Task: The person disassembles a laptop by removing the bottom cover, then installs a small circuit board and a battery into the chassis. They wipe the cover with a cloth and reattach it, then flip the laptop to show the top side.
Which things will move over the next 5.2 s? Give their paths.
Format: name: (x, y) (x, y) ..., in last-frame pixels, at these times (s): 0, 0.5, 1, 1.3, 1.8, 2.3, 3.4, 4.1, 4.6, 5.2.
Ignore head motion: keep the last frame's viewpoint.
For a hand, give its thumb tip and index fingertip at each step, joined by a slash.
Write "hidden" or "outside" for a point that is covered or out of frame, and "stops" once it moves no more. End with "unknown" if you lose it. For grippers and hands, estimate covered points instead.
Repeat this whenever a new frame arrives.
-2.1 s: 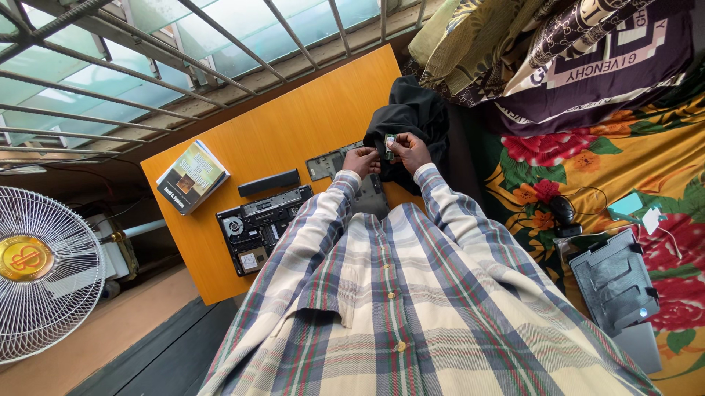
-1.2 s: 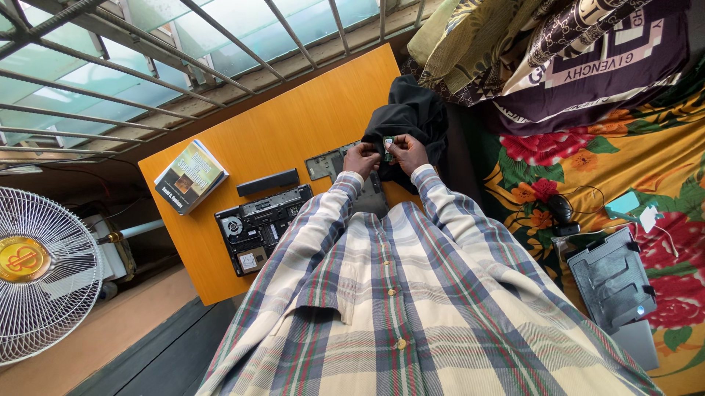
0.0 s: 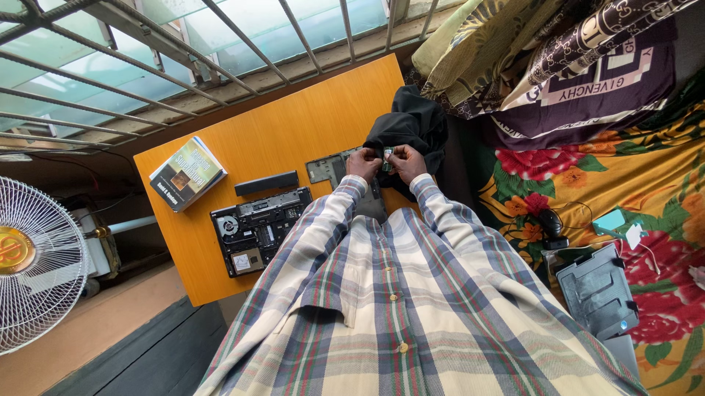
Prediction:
small green RAM circuit board: (388, 160) (388, 161) (386, 163) (386, 164) (386, 165) (385, 166) (384, 166) (382, 160) (378, 160) (358, 172)
black cloth: (412, 130) (412, 131) (411, 130) (412, 130) (412, 129) (412, 130) (412, 129) (406, 131) (393, 131) (383, 149)
left hand: (380, 160)/(376, 154) (381, 158)/(379, 155) (376, 157)/(375, 152) (376, 155)/(376, 152) (377, 155)/(376, 151) (376, 155)/(376, 151) (375, 156)/(373, 150) (346, 149)/(347, 144) (332, 159)/(334, 158) (331, 190)/(330, 184)
right hand: (387, 154)/(389, 153) (388, 156)/(389, 153) (386, 159)/(387, 156) (386, 160)/(386, 158) (385, 162)/(386, 160) (384, 162)/(385, 160) (382, 164)/(383, 162) (385, 155)/(385, 153) (381, 160)/(380, 150) (360, 173)/(359, 160)

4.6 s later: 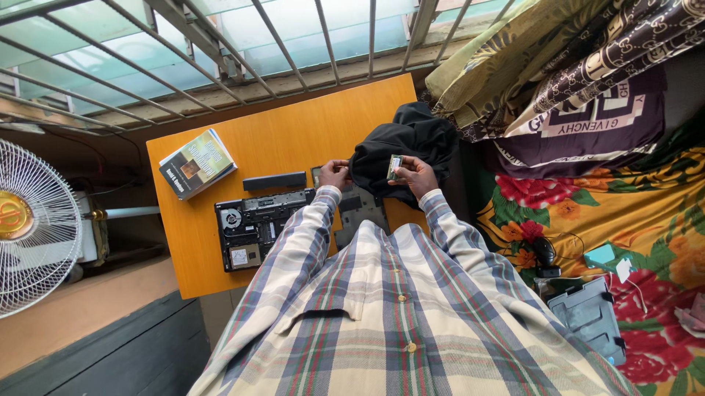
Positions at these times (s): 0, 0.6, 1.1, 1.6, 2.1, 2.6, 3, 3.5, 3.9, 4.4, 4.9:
small green RAM circuit board: (394, 167) (375, 176) (309, 212) (274, 234) (261, 251) (269, 250) (268, 248) (263, 249) stops
black cloth: (408, 144) (395, 167) stops
left hand: (347, 163)/(349, 162) (344, 192)/(343, 186) (306, 222)/(309, 214) (269, 241)/(272, 237) (254, 255)/(258, 250) (249, 262)/(241, 250) (241, 258)/(233, 241) (245, 263)/(240, 243) (247, 269)/(242, 246) (246, 274)/(242, 247) (247, 274)/(246, 246)
right hand: (397, 167)/(397, 158) (378, 176)/(377, 164) (311, 215)/(307, 201) (279, 237)/(279, 228) (266, 249)/(268, 243) (271, 247)/(273, 244) (271, 247)/(272, 244) (265, 248)/(268, 246) (266, 247)/(269, 245) (262, 251)/(265, 247) (264, 254)/(265, 247)

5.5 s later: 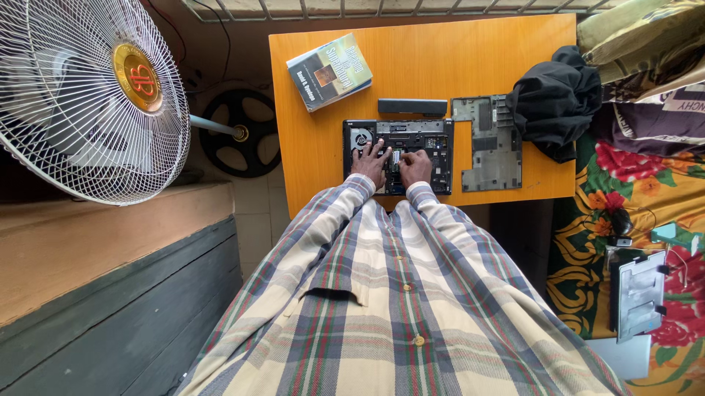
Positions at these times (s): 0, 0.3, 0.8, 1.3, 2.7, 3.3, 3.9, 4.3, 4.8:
laptop bottom cover: (488, 143) (488, 143) (488, 143) (488, 143) (488, 143) (502, 134) (521, 102) (468, 155) (419, 194)
left hand: (382, 178)/(390, 148) (381, 178)/(390, 149) (380, 179)/(391, 149) (382, 179)/(393, 151) (384, 177)/(394, 149) (389, 180)/(393, 153) (423, 142)/(417, 130) (378, 128)/(405, 128) (365, 200)/(363, 175)
right hand: (401, 161)/(403, 156) (400, 164)/(405, 161) (401, 163)/(404, 160) (416, 173)/(417, 171) (502, 184)/(517, 178) (512, 165)/(516, 162) (537, 138)/(533, 138) (510, 181)/(512, 173) (456, 216)/(479, 197)

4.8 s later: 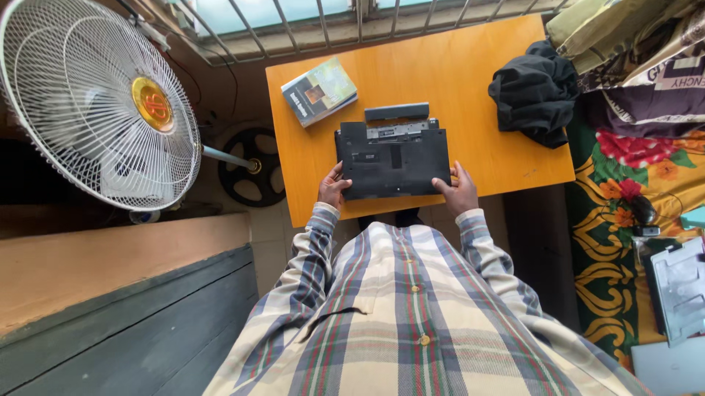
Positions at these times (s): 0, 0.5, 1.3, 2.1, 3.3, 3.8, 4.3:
black cloth: (534, 93) (534, 93) (520, 84) (503, 96) (454, 67) (465, 72) (452, 87)
laptop bottom cover: (394, 163) (388, 164) (416, 141) (423, 125) (461, 53) (453, 41) (431, 29)
left hand: (349, 181)/(345, 160) (354, 183)/(341, 166) (394, 147)/(392, 137) (411, 126)/(407, 120) (431, 88)/(430, 65) (446, 73)/(443, 58) (420, 61)/(420, 56)
right hand: (435, 182)/(455, 162) (428, 174)/(441, 159) (512, 116)/(557, 79) (556, 101)/(562, 98) (440, 20)/outside (465, 25)/outside (436, 74)/(433, 40)

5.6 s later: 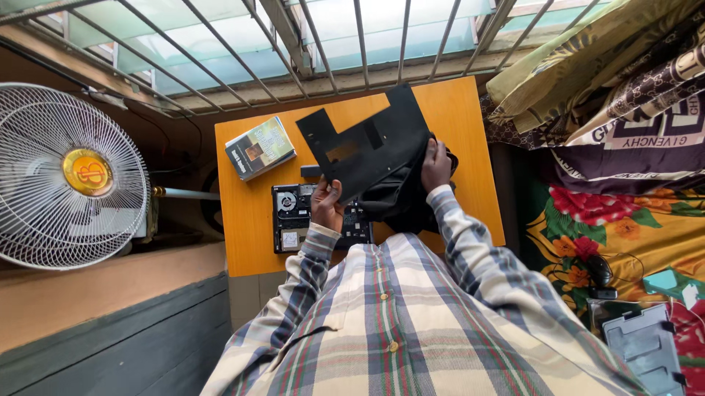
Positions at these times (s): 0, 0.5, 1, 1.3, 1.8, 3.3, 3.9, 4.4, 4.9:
black cloth: (405, 192) (433, 160) (388, 166) (389, 170) (389, 180) (420, 179) (420, 184) (405, 194) (421, 189)
laptop bottom cover: (366, 144) (358, 137) (341, 131) (345, 130) (326, 132) (337, 133) (342, 134) (347, 144) (348, 139)
left hand: (337, 181)/(338, 169) (350, 183)/(361, 176) (366, 192)/(363, 204) (364, 193)/(361, 209) (350, 191)/(359, 192) (372, 196)/(385, 196) (364, 195)/(365, 200) (375, 201)/(374, 210) (379, 196)/(377, 204)
right hand: (430, 141)/(431, 140) (459, 134)/(457, 122) (368, 166)/(341, 136) (352, 195)/(327, 171) (336, 206)/(328, 176) (399, 179)/(391, 160) (388, 201)/(378, 181) (408, 177)/(397, 163) (395, 184)/(387, 170)

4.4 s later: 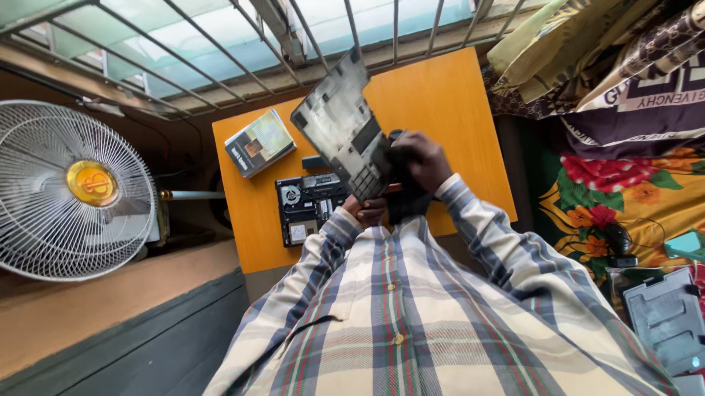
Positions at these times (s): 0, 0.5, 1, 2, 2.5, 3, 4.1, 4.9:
black cloth: (405, 178) (421, 173) (403, 181) (463, 156) (439, 128) (479, 128) (442, 154) (442, 154)
laptop bottom cover: (344, 130) (345, 125) (363, 133) (332, 134) (387, 169) (397, 169) (325, 165) (283, 181)
left hand: (377, 187)/(375, 196) (380, 181)/(378, 190) (381, 180)/(388, 195) (310, 132)/(309, 128) (362, 135)/(365, 130) (367, 138)/(372, 150) (294, 170)/(289, 163) (275, 208)/(271, 192)
right hand: (407, 160)/(395, 146) (395, 168)/(385, 154) (382, 143)/(396, 106) (525, 89)/(544, 84) (378, 134)/(372, 115) (434, 123)/(432, 103) (401, 159)/(400, 160) (360, 176)/(357, 165)

